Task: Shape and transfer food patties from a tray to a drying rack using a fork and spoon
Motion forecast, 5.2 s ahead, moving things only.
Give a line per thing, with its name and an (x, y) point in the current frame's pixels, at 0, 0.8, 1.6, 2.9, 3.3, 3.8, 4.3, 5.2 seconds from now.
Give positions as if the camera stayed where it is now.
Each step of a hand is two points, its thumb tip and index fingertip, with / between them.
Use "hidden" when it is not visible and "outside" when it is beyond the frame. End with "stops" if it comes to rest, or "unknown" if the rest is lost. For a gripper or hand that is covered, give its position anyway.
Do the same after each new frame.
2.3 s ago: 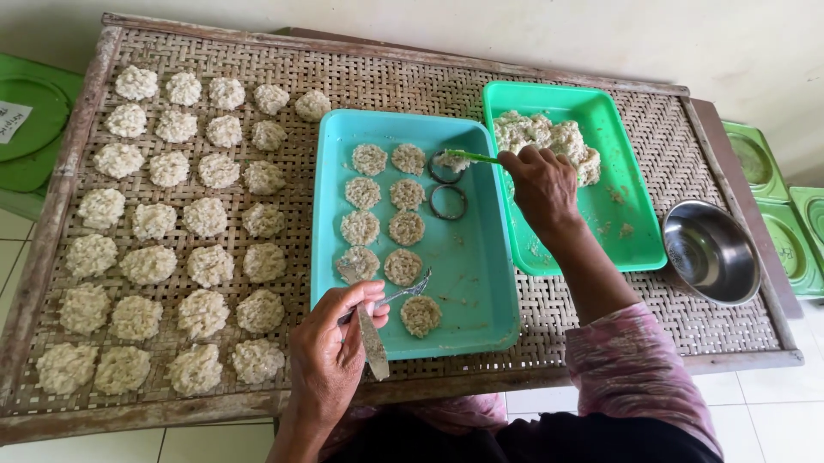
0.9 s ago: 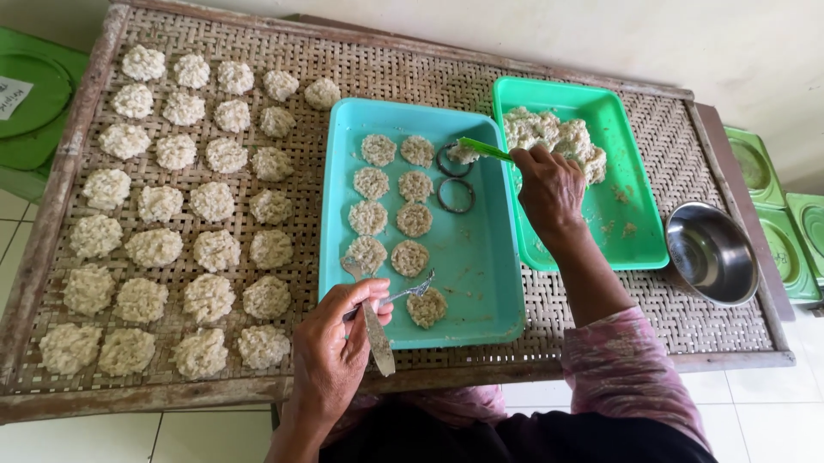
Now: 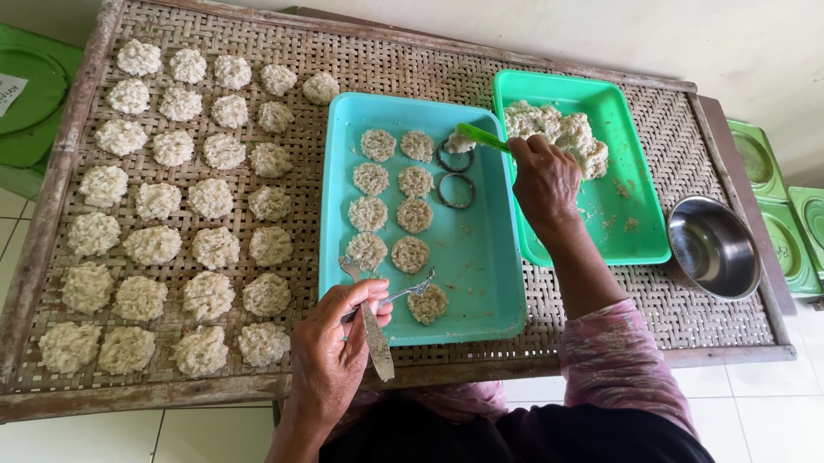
green plastic spatula: (496, 143) (495, 145) (558, 143) (528, 171) (499, 191) (502, 185) (505, 190) (574, 196)
metal fork: (368, 319) (372, 318) (379, 318) (384, 274) (459, 173) (477, 146) (472, 153) (470, 160)
metal spoon: (393, 296) (396, 297) (405, 294) (411, 257) (411, 204) (411, 160) stops
small portion of rice dough: hidden hidden hidden (485, 153) (466, 182) (466, 179) (471, 184) (454, 190)
left hand: (379, 311)/(381, 285) (382, 312)/(386, 284) (389, 306)/(393, 283) (386, 259)/(400, 234) (424, 162)/(433, 152) stops
right hand: (522, 146)/(512, 145) (526, 151)/(512, 148) (573, 148)/(567, 138) (547, 181)/(533, 162) (517, 195)/(505, 183) (518, 191)/(505, 181) (527, 199)/(510, 184) (597, 209)/(584, 191)

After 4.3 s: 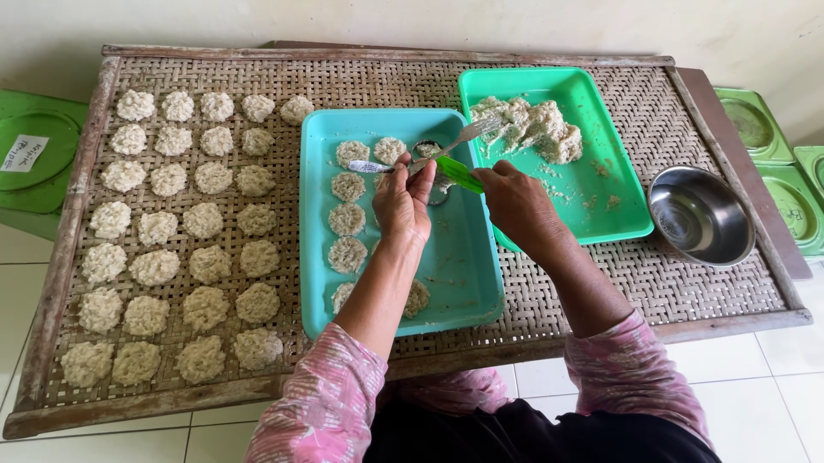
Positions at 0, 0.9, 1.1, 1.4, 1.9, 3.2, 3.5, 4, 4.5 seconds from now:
green plastic spatula: (471, 181) (542, 178) (565, 178) (537, 208) stops
metal fork: (440, 152) (439, 159) (450, 159) (450, 160) hidden (450, 167) (459, 176) (421, 175) (435, 170)
metal spoon: (391, 168) (385, 167) (386, 152) (415, 148) hidden (384, 187) (372, 184) (356, 182) (356, 188)
small portion of rice dough: (442, 181) (426, 190) stops
left hand: (397, 165)/(404, 157) (392, 166)/(399, 158) (401, 153)/(409, 145) (429, 141)/(440, 130) (431, 166)/(438, 138) (362, 179)/(367, 158) (349, 177)/(352, 156) (338, 178)/(336, 155) (338, 182)/(339, 161)
right hand: (492, 187)/(475, 175) (566, 187)/(553, 172) (575, 197)/(577, 177) (584, 153)/(568, 142) (443, 174)/(434, 158) (457, 163)/(447, 164) (469, 168)/(457, 169) (421, 167)/(416, 167) (432, 158)/(427, 162)

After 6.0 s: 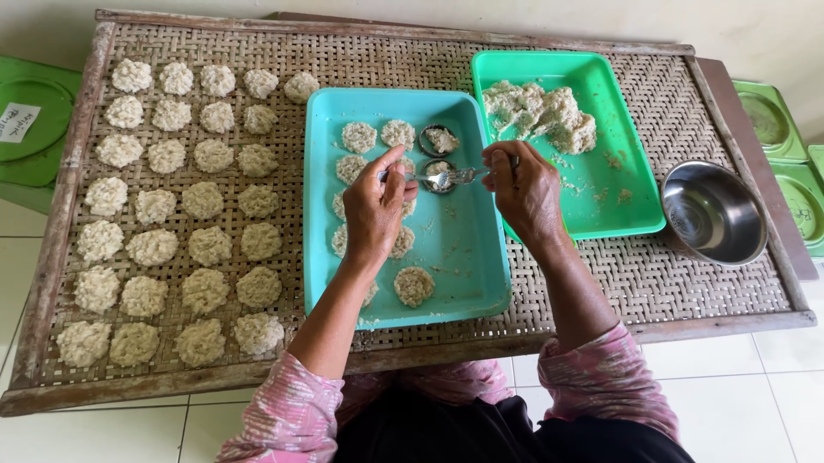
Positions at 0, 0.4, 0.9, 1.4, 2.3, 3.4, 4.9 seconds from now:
metal fork: (487, 170) (492, 172) (488, 162) (486, 168) (465, 165) (488, 176) (483, 180)
metal spoon: (415, 177) (412, 177) (410, 171) (409, 168) (393, 171) (398, 175) (412, 182)
left hand: (397, 167)/(401, 148) (395, 168)/(399, 149) (390, 164)/(394, 145) (390, 161)/(394, 142) (367, 162)/(370, 143) (374, 164)/(378, 147) (386, 171)/(392, 154)
right hand: (498, 152)/(484, 158) (515, 162)/(499, 161) (509, 155)/(494, 154) (502, 161)/(489, 160) (483, 160)/(470, 159) (503, 165)/(489, 168) (500, 164)/(485, 171)

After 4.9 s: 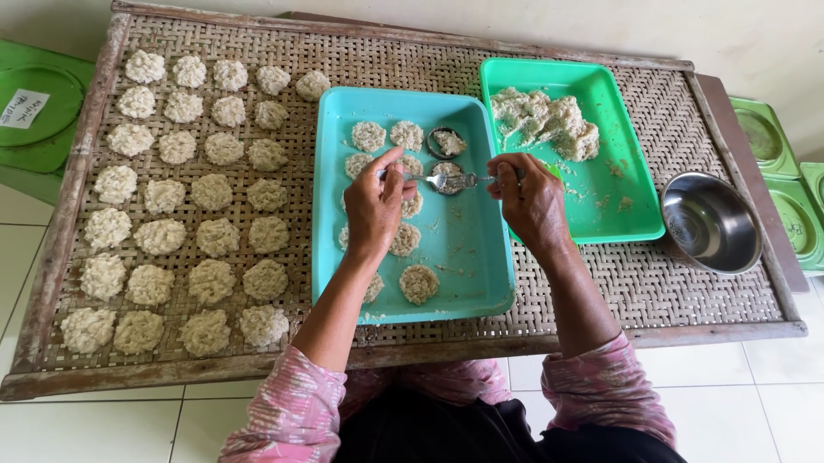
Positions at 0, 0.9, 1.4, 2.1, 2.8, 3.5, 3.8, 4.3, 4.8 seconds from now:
metal fork: (489, 179) (499, 168) (501, 146) (497, 133) (492, 144) (490, 138) (480, 141) (477, 145) (471, 139)
metal spoon: (418, 179) (419, 171) (412, 150) (421, 144) (417, 144) (407, 128) (404, 136) stops
left hand: (394, 167)/(400, 150) (400, 161)/(405, 142) (392, 143)/(396, 125) (399, 137)/(404, 123) (390, 137)/(396, 126) (376, 121)/(384, 108) (373, 129)/(380, 117) stops
right hand: (506, 164)/(491, 170) (516, 159)/(503, 160) (512, 133)/(499, 134) (518, 125)/(505, 123) (508, 136)/(496, 134) (513, 128)/(499, 127) (493, 129)/(480, 130) (495, 129)/(481, 133) (488, 126)/(475, 129)

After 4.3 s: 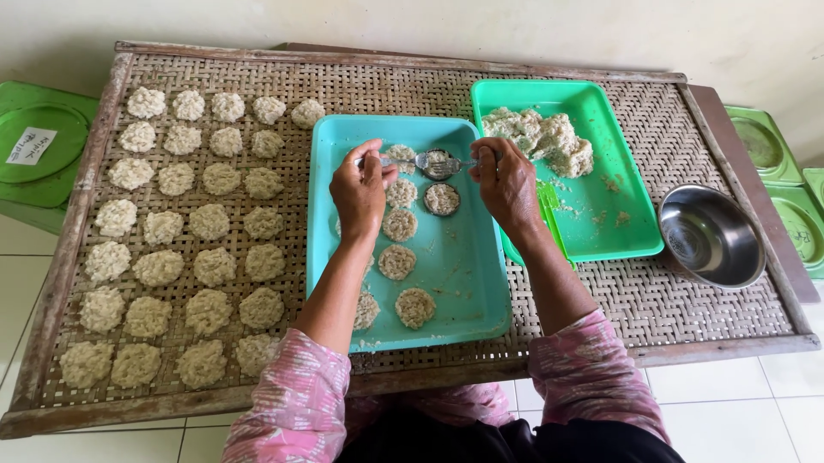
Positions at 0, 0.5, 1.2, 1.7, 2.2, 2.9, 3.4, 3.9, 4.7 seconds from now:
metal spoon: (397, 162) (394, 161) (401, 159) (418, 172) (398, 161) (399, 166) (397, 166) (398, 159) (383, 168)
left hand: (371, 155)/(377, 142) (372, 154)/(378, 143) (382, 153)/(390, 140) (401, 159)/(407, 147) (373, 158)/(379, 147) (378, 161)/(384, 150) (377, 162)/(383, 149) (376, 152)/(380, 138) (361, 163)/(368, 149)

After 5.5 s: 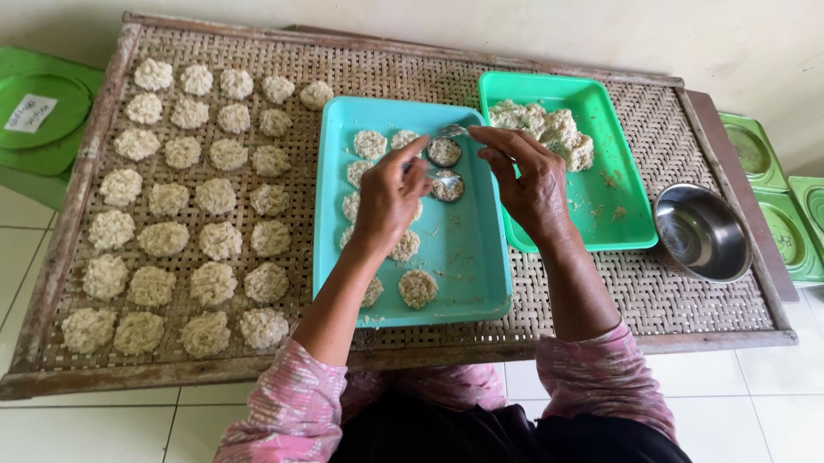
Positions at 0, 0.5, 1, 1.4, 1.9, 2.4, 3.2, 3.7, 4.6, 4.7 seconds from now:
metal fork: (476, 132) (406, 183) (319, 230) (306, 233) (300, 236) (302, 238) (316, 244) (312, 244) (300, 246) (300, 247)
metal spoon: (425, 181) (371, 166) (328, 219) (312, 220) (309, 221) (318, 220) (334, 228) (329, 225) (320, 225) (322, 225)
metal ring mold: (443, 152) (443, 152) (427, 151) (418, 148) (413, 148) (414, 182) (393, 218) stops
left hand: (422, 164)/(424, 137) (396, 182)/(400, 175) (312, 223)/(322, 201) (299, 223)/(311, 203) (292, 224)/(306, 207) (296, 225)/(310, 207) (312, 232)/(326, 213) (307, 230)/(321, 211) (294, 231)/(309, 214) (292, 230)/(307, 213)
right hand: (484, 145)/(473, 131) (431, 231)/(397, 177) (438, 150)/(434, 125) (415, 160)/(422, 127) (430, 149)/(429, 130) (453, 172)/(442, 154) (444, 193)/(452, 194) (418, 191)/(433, 158) (445, 155)/(437, 151) (442, 169)/(434, 170)

